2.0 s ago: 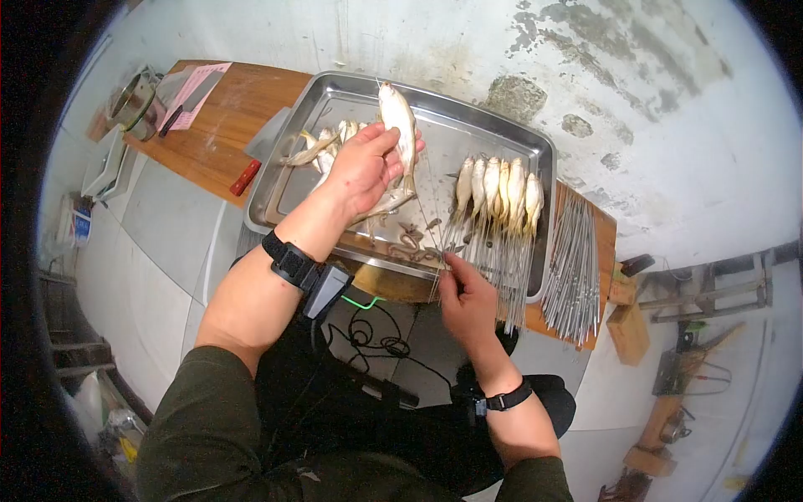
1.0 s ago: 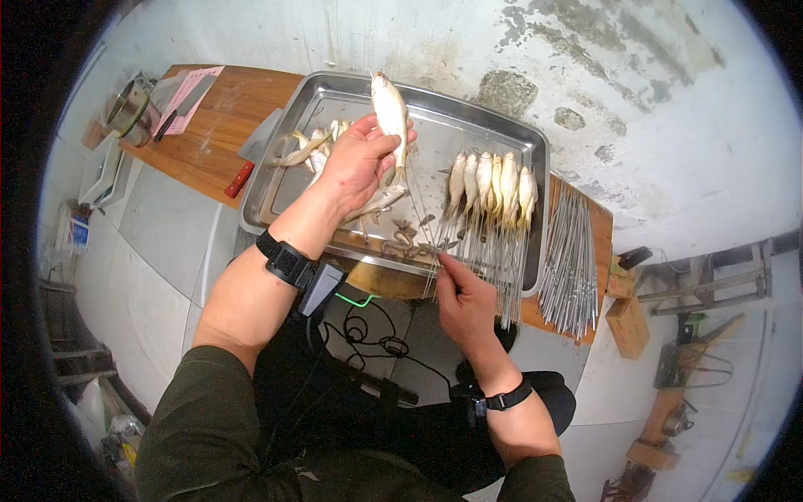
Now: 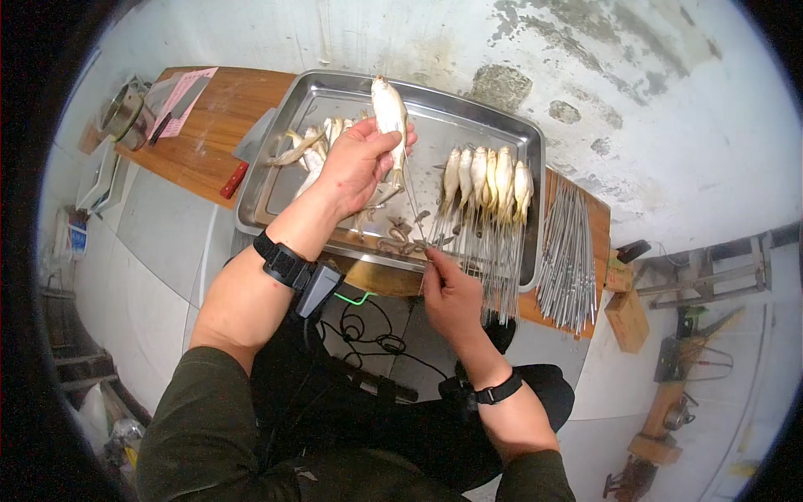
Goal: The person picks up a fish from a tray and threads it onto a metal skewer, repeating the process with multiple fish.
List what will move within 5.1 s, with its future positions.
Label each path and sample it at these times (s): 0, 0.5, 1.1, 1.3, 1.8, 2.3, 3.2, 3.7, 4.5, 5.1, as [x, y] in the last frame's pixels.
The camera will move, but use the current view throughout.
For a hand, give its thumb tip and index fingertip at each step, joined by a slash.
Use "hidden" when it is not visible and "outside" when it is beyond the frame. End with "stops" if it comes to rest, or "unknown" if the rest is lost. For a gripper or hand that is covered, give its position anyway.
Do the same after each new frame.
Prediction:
small silvery fish: [390, 122] [388, 121] [390, 122] [394, 122] [389, 125] [398, 129] [395, 146] [395, 145] [404, 153] [405, 158]
left hand: [397, 138]/[403, 126] [396, 137]/[400, 128] [396, 136]/[400, 126] [402, 141]/[406, 129] [393, 132]/[402, 123] [397, 138]/[407, 133] [380, 117]/[397, 122] [380, 115]/[397, 121] [391, 127]/[407, 132] [396, 130]/[409, 136]
right hand: [429, 270]/[430, 251] [416, 262]/[418, 247] [417, 257]/[418, 241] [417, 255]/[419, 239] [417, 255]/[419, 241] [420, 250]/[420, 236] [422, 252]/[422, 236] [425, 249]/[424, 233] stops

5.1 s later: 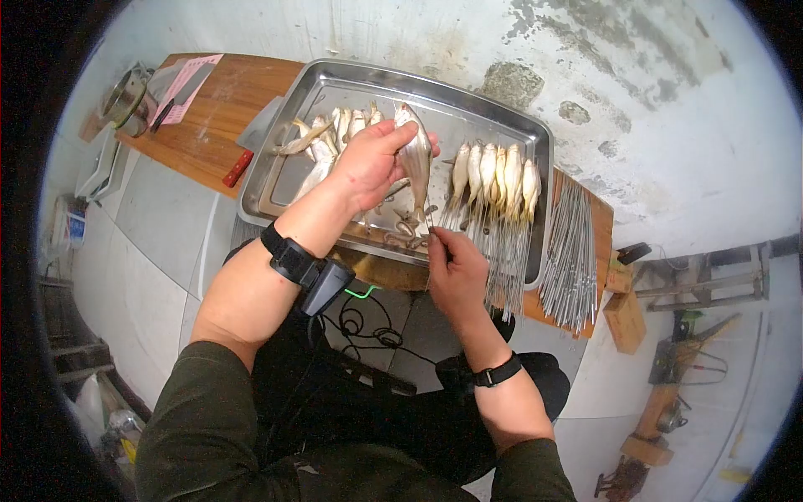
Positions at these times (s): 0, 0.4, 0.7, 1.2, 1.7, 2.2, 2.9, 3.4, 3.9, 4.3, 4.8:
small silvery fish: [414, 152] [407, 147] [401, 142] [401, 145] [503, 143] [527, 173] stops
pair of thin metal skewers: [428, 221] [422, 219] [418, 216] [416, 219] [497, 213] [512, 245] hidden hidden hidden hidden hidden
small silvery fish: [314, 179] [314, 179] [314, 179] [314, 179] [314, 179] [314, 179] [312, 194] [334, 158] [344, 145] [355, 144] [343, 135]
left hand: [410, 124]/[423, 130] [405, 118]/[417, 126] [395, 110]/[409, 119] [395, 112]/[408, 120] [394, 114]/[400, 120] [359, 134]/[359, 140] [322, 175]/[316, 165] [341, 148]/[329, 153] [350, 131]/[351, 132] [358, 138]/[362, 131] [365, 129]/[375, 125]
right hand: [434, 240]/[436, 231] [427, 246]/[431, 233] [422, 250]/[424, 240] [422, 251]/[417, 251] [493, 233]/[484, 239] [547, 254]/[549, 252] [518, 276]/[523, 279] [517, 272]/[522, 268] [519, 274]/[527, 267] [516, 272]/[520, 264] [566, 293]/[564, 286]

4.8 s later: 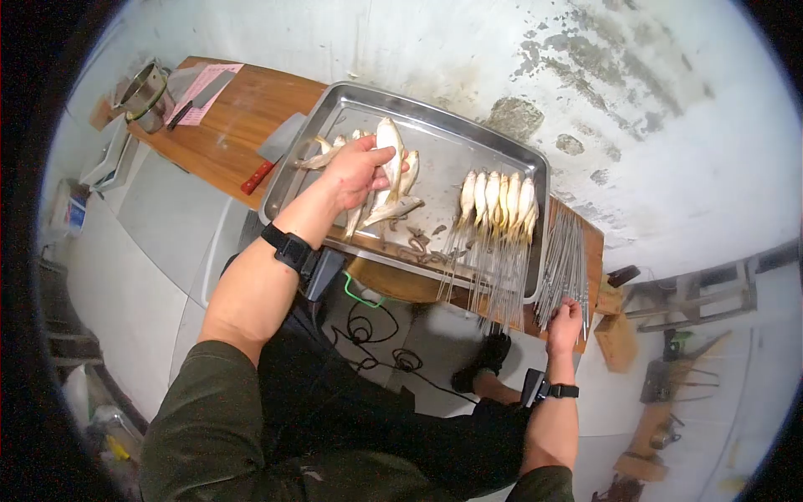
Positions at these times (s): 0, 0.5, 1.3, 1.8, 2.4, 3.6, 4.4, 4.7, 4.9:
small silvery fish: [390, 152] [418, 146] [419, 139] [422, 139] [422, 139] [428, 151] [421, 146] [426, 151] [430, 151]
pair of thin metal skewers: [560, 270] [457, 244] [451, 233] [453, 232] [453, 234] [451, 232] [441, 227] stops
left hand: [393, 151]/[401, 148] [418, 154]/[423, 144] [421, 150]/[417, 133] [422, 151]/[420, 134] [423, 151]/[421, 134] [426, 156]/[430, 148] [420, 148]/[426, 143] [426, 155]/[432, 148] [429, 159]/[434, 149]
right hand: [561, 308]/[559, 302] [459, 296]/[458, 281] [450, 288]/[449, 275] [452, 287]/[450, 275] [450, 288]/[449, 277] [450, 282]/[449, 271] [448, 274]/[449, 262] stops

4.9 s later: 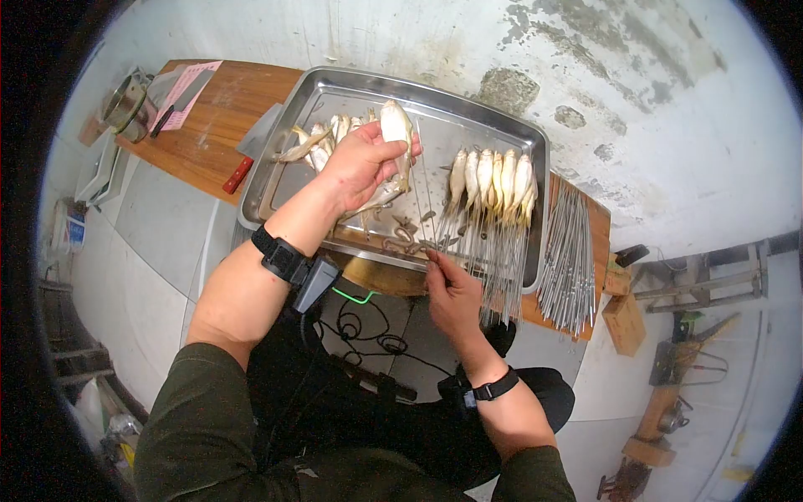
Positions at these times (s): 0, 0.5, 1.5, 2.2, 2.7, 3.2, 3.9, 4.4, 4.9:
small silvery fish: [398, 134] [398, 133] [396, 138] [399, 139] [396, 144] [399, 150] [406, 160] [413, 167] [416, 162]
left hand: [403, 143]/[410, 130] [406, 145]/[411, 133] [397, 134]/[408, 126] [402, 134]/[414, 130] [392, 125]/[406, 127] [394, 126]/[410, 132] [401, 135]/[417, 141] [409, 144]/[424, 152] [418, 162]/[426, 165]
right hand: [433, 266]/[432, 252] [432, 264]/[432, 251] [433, 263]/[430, 250] [432, 261]/[432, 248] [433, 259]/[430, 246] [429, 260]/[428, 247] [427, 254]/[426, 240] [428, 245]/[426, 234] [434, 244]/[436, 230]

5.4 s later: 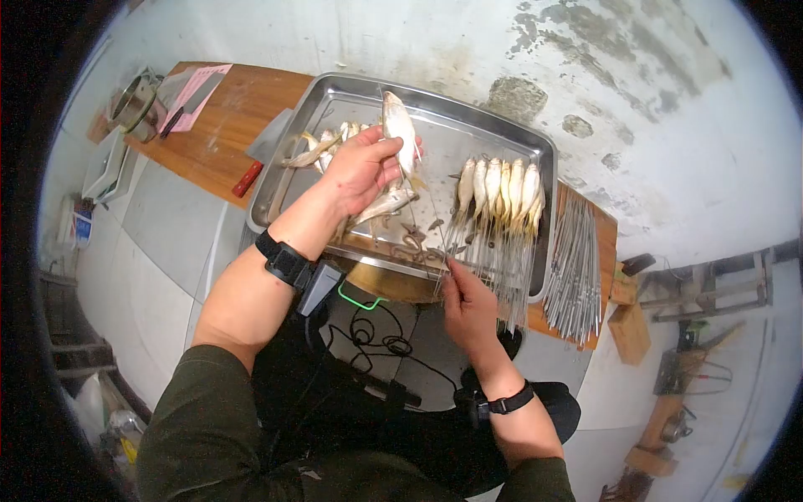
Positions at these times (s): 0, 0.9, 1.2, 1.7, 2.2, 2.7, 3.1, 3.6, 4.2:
right hand: [447, 279]/[451, 257] [444, 289]/[445, 269] [447, 291]/[446, 269] [449, 291]/[449, 269] [449, 291]/[450, 267] [442, 293]/[442, 274] [440, 288]/[440, 271] [437, 280]/[438, 262] [438, 267]/[440, 259]

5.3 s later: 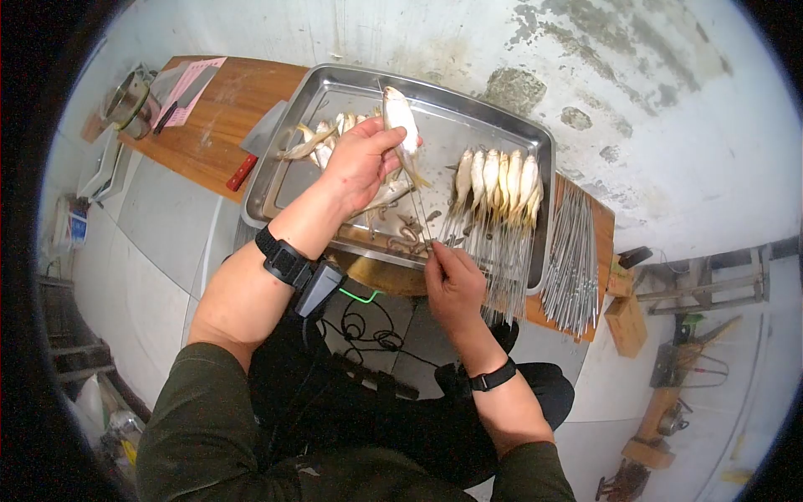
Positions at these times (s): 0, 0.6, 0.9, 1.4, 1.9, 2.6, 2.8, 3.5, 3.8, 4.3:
small silvery fish: [401, 125] [403, 135] [403, 138] [405, 150] [410, 156] [420, 176] [421, 177] [395, 151] [403, 147] [455, 139]
pair of thin metal skewers: [420, 213] [423, 216] [423, 218] [425, 220] [428, 225] [430, 233] [430, 234] [416, 222] [423, 224] [465, 214]
left hand: [402, 130]/[408, 122] [402, 132]/[411, 126] [399, 124]/[410, 117] [398, 124]/[408, 118] [399, 122]/[412, 122] [413, 137]/[427, 142] [416, 140]/[429, 146] [387, 116]/[399, 121] [399, 126]/[411, 127] [402, 126]/[405, 131]
right hand: [436, 254]/[437, 245] [437, 253]/[439, 243] [436, 258]/[437, 243] [437, 255]/[440, 240] [438, 254]/[441, 240] [439, 249]/[441, 238] [438, 248]/[439, 237] [426, 261]/[427, 251] [433, 257]/[434, 248] [471, 254]/[468, 248]

